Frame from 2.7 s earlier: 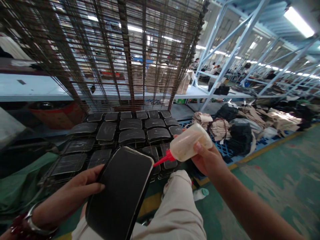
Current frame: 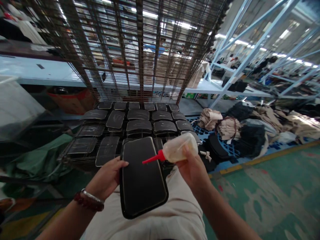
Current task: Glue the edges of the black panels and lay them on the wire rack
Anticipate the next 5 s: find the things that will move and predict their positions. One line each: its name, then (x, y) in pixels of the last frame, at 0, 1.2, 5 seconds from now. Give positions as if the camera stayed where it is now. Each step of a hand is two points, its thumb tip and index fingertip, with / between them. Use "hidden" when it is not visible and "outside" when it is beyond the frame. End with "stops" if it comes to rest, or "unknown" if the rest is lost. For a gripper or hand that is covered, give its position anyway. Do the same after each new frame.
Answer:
left hand: (130, 165)/(132, 157) (133, 161)/(135, 156) outside

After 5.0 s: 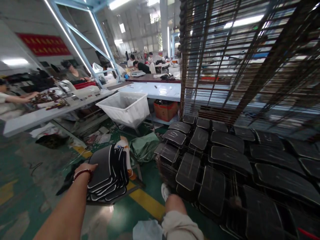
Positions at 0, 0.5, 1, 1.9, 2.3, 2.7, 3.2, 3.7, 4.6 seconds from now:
black rounded rectangular panel: (99, 165) (99, 165) (151, 176) hidden hidden hidden hidden outside outside
left hand: (102, 159)/(100, 158) (99, 160)/(89, 169) (143, 173)/(142, 164) outside outside outside outside outside outside

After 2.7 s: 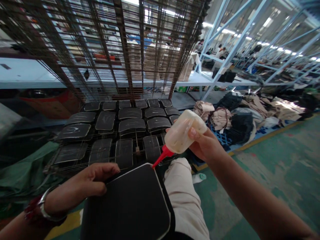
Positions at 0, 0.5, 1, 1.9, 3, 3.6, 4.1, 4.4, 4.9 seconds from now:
translucent glue bottle with red nozzle: (183, 133) (188, 142) (193, 144) (189, 138) (175, 167) (171, 170) (184, 149) (177, 160) (171, 173)
black rounded rectangular panel: (127, 207) (126, 203) (122, 194) (126, 181) (120, 184) (123, 175) (125, 170) (126, 167) (126, 164)
left hand: (106, 193)/(123, 181) (107, 188)/(121, 180) (106, 181)/(116, 168) (117, 172)/(116, 159) (115, 167)/(115, 157) unknown
right hand: (190, 129)/(182, 127) (196, 136)/(184, 134) (201, 140)/(187, 134) (195, 133)/(191, 131) (182, 166)/(175, 152) (178, 171)/(171, 155) (190, 148)/(187, 135) (184, 161)/(180, 149) (178, 176)/(172, 159)

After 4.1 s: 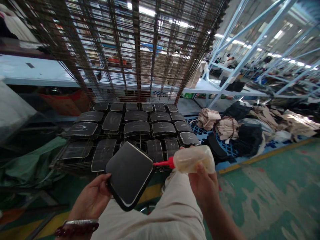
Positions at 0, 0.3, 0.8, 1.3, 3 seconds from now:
translucent glue bottle with red nozzle: (192, 160) (184, 170) (177, 184) (173, 181) (174, 169)
black rounded rectangular panel: (129, 174) (130, 172) (130, 168) (128, 165) (141, 162)
right hand: (199, 160)/(195, 145) (193, 173)/(188, 159) (185, 188)/(179, 169) (182, 183)/(178, 166) (180, 159)/(168, 159)

